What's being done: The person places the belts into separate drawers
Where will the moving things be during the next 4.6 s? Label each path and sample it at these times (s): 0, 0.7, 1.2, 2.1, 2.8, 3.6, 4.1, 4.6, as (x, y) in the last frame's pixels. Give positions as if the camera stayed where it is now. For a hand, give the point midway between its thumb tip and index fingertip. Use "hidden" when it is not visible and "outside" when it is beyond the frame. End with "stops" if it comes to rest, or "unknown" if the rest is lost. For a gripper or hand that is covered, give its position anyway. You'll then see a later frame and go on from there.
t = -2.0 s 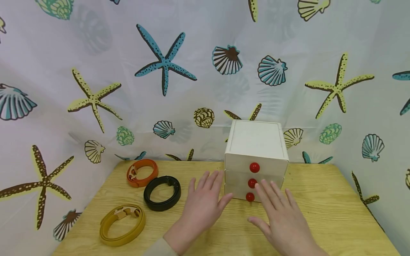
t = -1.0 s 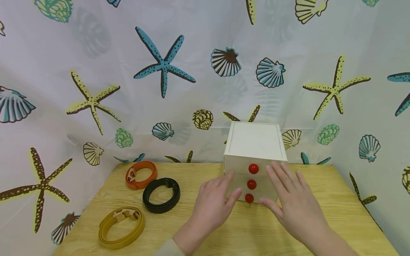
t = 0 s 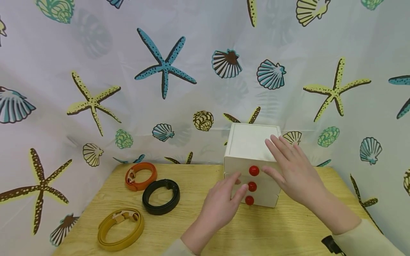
left hand: (230, 173) (233, 173) (236, 173) (238, 172) (239, 170) (240, 168) stops
right hand: (248, 152) (246, 138) (246, 133) (250, 131) (252, 131) (254, 134) stops

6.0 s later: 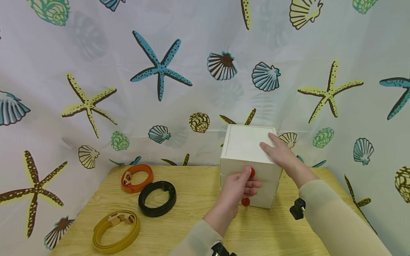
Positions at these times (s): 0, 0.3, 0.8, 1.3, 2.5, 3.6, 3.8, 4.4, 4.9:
white drawer with red knob: (252, 170) (252, 171) (252, 171) (252, 173) (252, 176) (252, 181) (252, 182) stops
left hand: (238, 169) (238, 169) (238, 171) (239, 173) (239, 179) (240, 187) (240, 189) (240, 191) (239, 195)

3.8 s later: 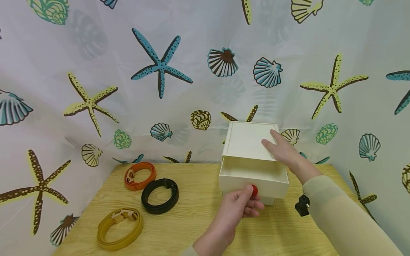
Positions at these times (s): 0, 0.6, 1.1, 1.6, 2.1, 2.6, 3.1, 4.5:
left hand: (241, 186) (242, 189) (241, 193) (241, 196) (242, 198) (241, 198) stops

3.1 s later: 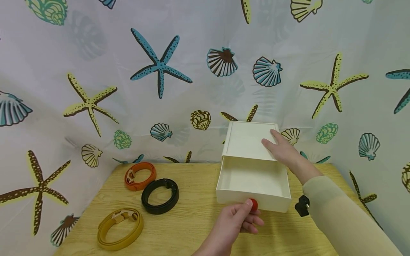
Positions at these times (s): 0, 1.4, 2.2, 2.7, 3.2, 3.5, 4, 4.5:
left hand: (241, 199) (239, 200) (231, 198) (224, 198) (220, 198) (215, 198) (208, 197) (202, 194)

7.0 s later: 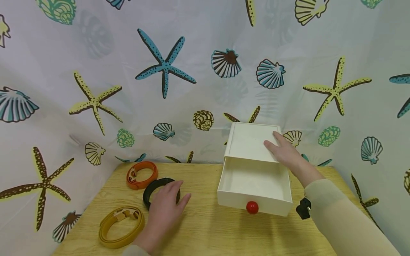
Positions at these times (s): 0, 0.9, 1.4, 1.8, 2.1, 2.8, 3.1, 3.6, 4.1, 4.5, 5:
left hand: (178, 181) (173, 184) (171, 186) (171, 187) stops

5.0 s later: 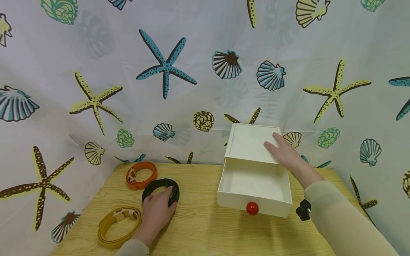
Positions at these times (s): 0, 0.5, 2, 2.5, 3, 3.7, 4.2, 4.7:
coiled black belt: (161, 193) (161, 192) (169, 188) (175, 182) (182, 177) (188, 171) (197, 168) (211, 169)
left hand: (168, 188) (167, 188) (174, 183) (179, 178) (183, 173) (189, 169) (197, 168) (209, 170)

